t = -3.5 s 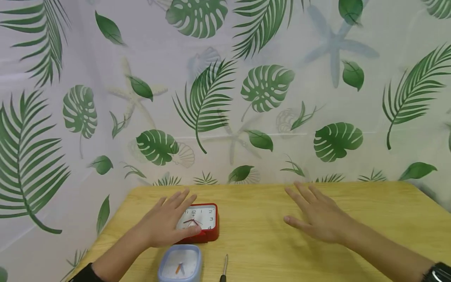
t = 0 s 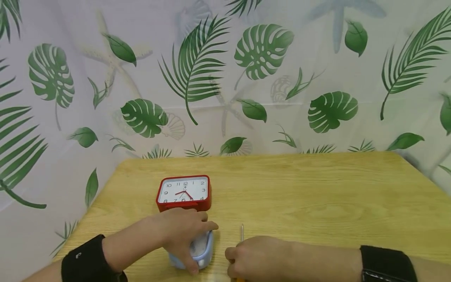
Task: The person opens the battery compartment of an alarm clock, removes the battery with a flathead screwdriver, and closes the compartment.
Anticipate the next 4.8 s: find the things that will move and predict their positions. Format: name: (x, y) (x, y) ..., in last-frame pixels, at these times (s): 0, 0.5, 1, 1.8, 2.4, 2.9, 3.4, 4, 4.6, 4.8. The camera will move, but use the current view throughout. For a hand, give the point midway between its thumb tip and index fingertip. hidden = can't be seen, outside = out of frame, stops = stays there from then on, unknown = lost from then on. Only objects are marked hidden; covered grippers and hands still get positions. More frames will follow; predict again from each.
light blue alarm clock: (192, 248) (199, 248) (216, 246) (220, 241) (222, 241) (228, 238) (242, 240) (248, 240) stops
yellow-handled flathead screwdriver: (242, 257) (243, 255) (248, 254) (251, 253) (269, 247) (294, 238) (303, 232) (306, 229) stops
light blue battery cover: hidden hidden hidden hidden (227, 251) (229, 244) (243, 246) stops
left hand: (218, 242) (222, 242) (233, 236) (233, 226) (232, 225) (234, 225) (248, 230) (250, 225) (254, 228) (254, 229)
right hand: (247, 267) (250, 266) (251, 263) (254, 262) (272, 254) (296, 244) (302, 252) (286, 229) (257, 241) (258, 240)

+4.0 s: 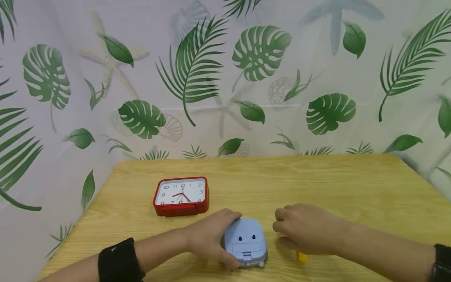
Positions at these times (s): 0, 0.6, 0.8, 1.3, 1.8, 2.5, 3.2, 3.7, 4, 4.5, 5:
yellow-handled flathead screwdriver: (302, 240) (302, 240) (302, 240) (302, 240) (302, 240) (302, 240) (302, 240) (302, 240) (302, 240) (305, 237) (283, 235)
light blue battery cover: (247, 248) (244, 250) (244, 249) (243, 250) (244, 249) (244, 246) (271, 221) hidden hidden hidden hidden
right hand: (283, 232) (255, 244) (256, 242) (255, 247) (253, 245) (255, 243) (284, 219) (311, 218) (314, 225) (299, 236) (284, 227)

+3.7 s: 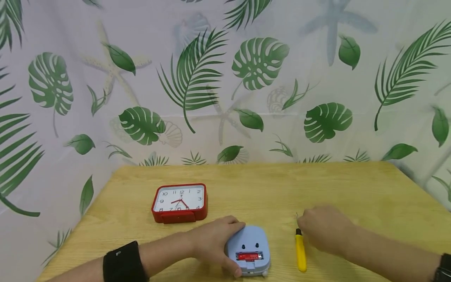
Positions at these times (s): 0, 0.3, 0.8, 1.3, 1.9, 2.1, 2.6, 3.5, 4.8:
yellow-handled flathead screwdriver: (300, 243) (300, 243) (302, 243) (281, 239) (264, 226) (263, 228) (263, 226) (278, 233) (269, 230)
right hand: (309, 225) (313, 232) (297, 243) (282, 234) (266, 210) (264, 210) (266, 212) (285, 227) (272, 229)

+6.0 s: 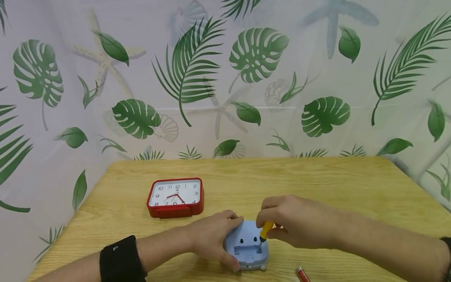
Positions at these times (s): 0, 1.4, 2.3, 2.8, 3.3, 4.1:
yellow-handled flathead screwdriver: (266, 231) (313, 198) (312, 216) stops
red AA battery: (303, 276) (303, 276) (303, 276) (303, 276) (311, 243) (321, 201)
right hand: (268, 227) (309, 194) (315, 214) (375, 207) unknown

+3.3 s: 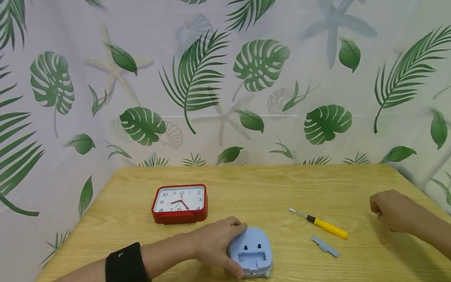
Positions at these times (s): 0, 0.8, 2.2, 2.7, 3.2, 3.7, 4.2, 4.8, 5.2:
red AA battery: (315, 249) (324, 207) stops
light blue battery cover: (325, 247) (325, 247) (313, 241) (276, 243) (247, 256) stops

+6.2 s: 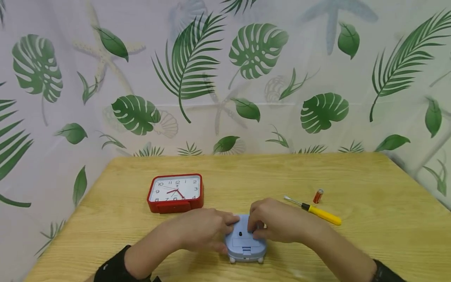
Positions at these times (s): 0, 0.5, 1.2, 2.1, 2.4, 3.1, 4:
light blue alarm clock: (246, 239) (244, 242) (242, 248) (230, 203) (233, 206) (199, 243) (164, 245)
light blue battery cover: (246, 245) (246, 245) (243, 254) (247, 216) hidden hidden hidden
left hand: (238, 235) (236, 243) (246, 232) (237, 191) (240, 199) (214, 233) (192, 235)
right hand: (255, 229) (257, 230) (257, 232) (254, 202) (256, 203) (298, 203) (300, 206)

